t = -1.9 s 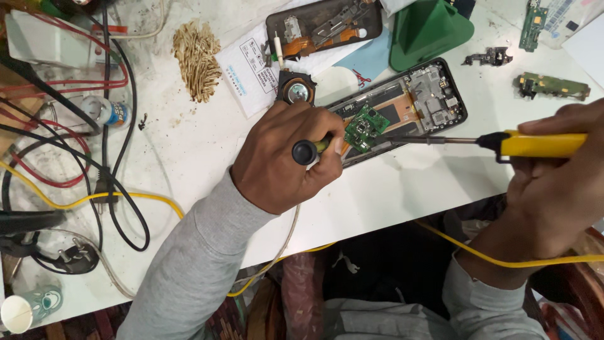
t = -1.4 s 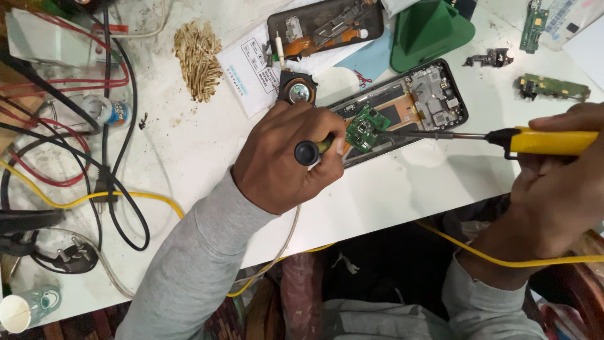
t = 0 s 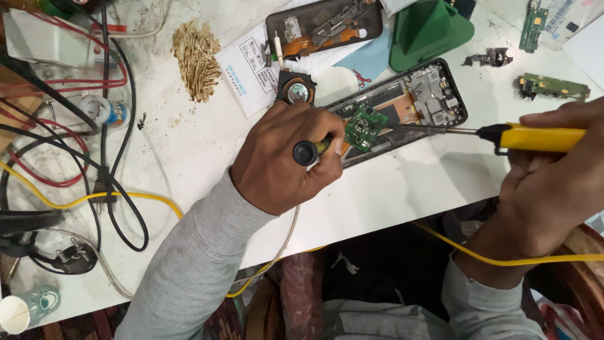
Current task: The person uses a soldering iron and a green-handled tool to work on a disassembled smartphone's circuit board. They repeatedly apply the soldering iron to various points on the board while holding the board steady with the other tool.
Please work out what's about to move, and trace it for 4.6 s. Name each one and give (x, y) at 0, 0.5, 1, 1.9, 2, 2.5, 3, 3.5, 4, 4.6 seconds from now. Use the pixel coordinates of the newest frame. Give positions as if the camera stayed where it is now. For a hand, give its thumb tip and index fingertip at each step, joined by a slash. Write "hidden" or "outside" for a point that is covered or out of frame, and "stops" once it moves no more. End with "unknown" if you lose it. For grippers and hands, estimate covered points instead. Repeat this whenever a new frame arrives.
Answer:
yellow soldering iron: (524, 138) (520, 137) (516, 137) (513, 137) (512, 137) (509, 143) (506, 149) (503, 145) (490, 152) (492, 166)
right hand: (585, 113)/(545, 127) (590, 118)/(547, 129) (595, 120)/(540, 135) (595, 119)/(531, 140) (584, 124)/(532, 140) (588, 122)/(528, 144) (592, 147)/(526, 153) (589, 144)/(518, 153) (570, 151)/(496, 161) (575, 170)/(506, 168)

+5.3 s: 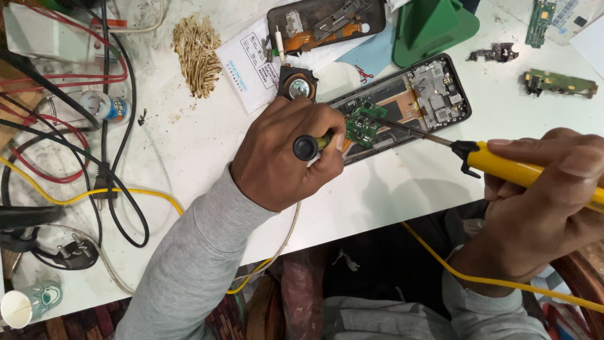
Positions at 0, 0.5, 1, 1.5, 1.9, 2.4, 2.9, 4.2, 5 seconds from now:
yellow soldering iron: (493, 163) (498, 151) (510, 124) (498, 143) (511, 153) (517, 162) (523, 166) (510, 151) (501, 154)
right hand: (578, 162)/(505, 168) (580, 149)/(503, 159) (589, 116)/(518, 131) (582, 141)/(505, 152) (593, 149)/(523, 156) (595, 164)/(534, 160) (596, 163)/(538, 161) (578, 139)/(528, 146) (530, 132)/(545, 128)

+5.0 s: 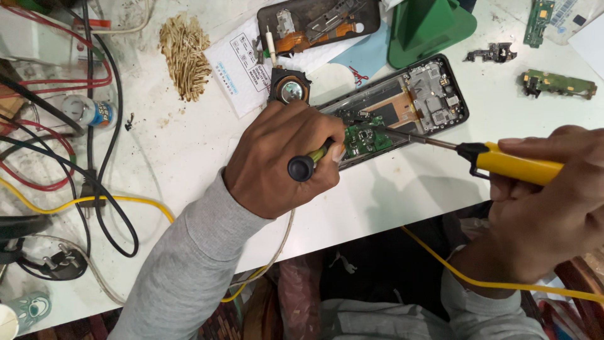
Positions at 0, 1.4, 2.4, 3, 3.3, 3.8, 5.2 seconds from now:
yellow soldering iron: (501, 162) (529, 166) (509, 187) (502, 204) (516, 211) (512, 202) (513, 202)
right hand: (531, 141)/(546, 136) (561, 154)/(541, 155) (534, 174)/(525, 173) (517, 216)/(516, 199) (520, 219)/(524, 209) (532, 209)/(524, 203) (528, 193)/(526, 194)

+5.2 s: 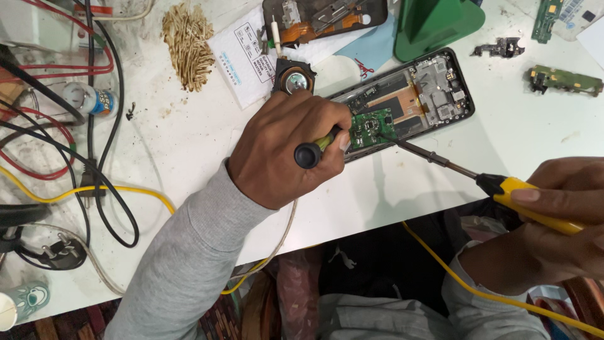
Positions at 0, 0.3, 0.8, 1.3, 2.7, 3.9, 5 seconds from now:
yellow soldering iron: (519, 196) (521, 199) (516, 197) (524, 185) (534, 167) (504, 196) (513, 196)
right hand: (535, 187)/(533, 189) (508, 203)/(526, 191) (523, 189)/(534, 188) (536, 167)/(539, 169) (556, 146)/(544, 159) (564, 179)/(522, 189) (559, 184)/(540, 189)

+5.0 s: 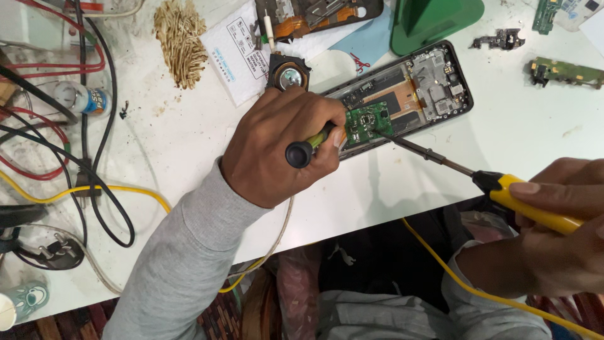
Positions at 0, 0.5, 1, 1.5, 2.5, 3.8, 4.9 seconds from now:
yellow soldering iron: (514, 194) (511, 193) (527, 182) (531, 182) (512, 167) (563, 132) (205, 8)
green-handled screwdriver with black cap: (313, 143) (313, 143) (316, 144) (315, 144) (313, 143) (306, 156) (349, 137)
small green circuit board: (367, 123) (367, 121) (367, 122) (367, 121) (366, 119) (358, 144) (353, 118)
right hand: (562, 181)/(542, 186) (562, 181)/(547, 184) (565, 174)/(552, 176) (566, 174)/(556, 174) (557, 170)/(554, 164) outside/(584, 113) outside

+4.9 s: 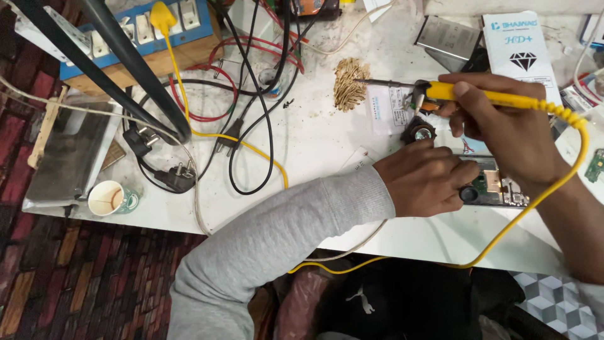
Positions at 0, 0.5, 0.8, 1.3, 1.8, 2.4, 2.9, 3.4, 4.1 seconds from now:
yellow soldering iron: (448, 92) (431, 95) (429, 91) (432, 87) (427, 98) (428, 92) (512, 62) outside (603, 287)
green-handled screwdriver with black cap: (469, 192) (467, 193) (466, 192) (468, 192) (467, 194) (466, 194) (454, 196) (452, 179) (455, 184)
small green circuit board: (478, 180) (475, 184) (475, 179) (477, 179) (475, 182) (474, 181) (477, 186) (502, 192) (498, 181)
left hand: (453, 198)/(459, 176) (454, 198)/(458, 177) (450, 202)/(461, 171) (451, 203)/(462, 172) (450, 202)/(461, 172) (450, 196)/(462, 168) (449, 208)/(462, 182) (469, 184)/(476, 179) (470, 183)/(471, 179)
right hand: (459, 86)/(441, 81) (443, 84)/(429, 88) (440, 81)/(426, 86) (444, 76)/(430, 81) (439, 87)/(423, 89) (442, 78)/(426, 87) (542, 45)/(509, 48) outside outside

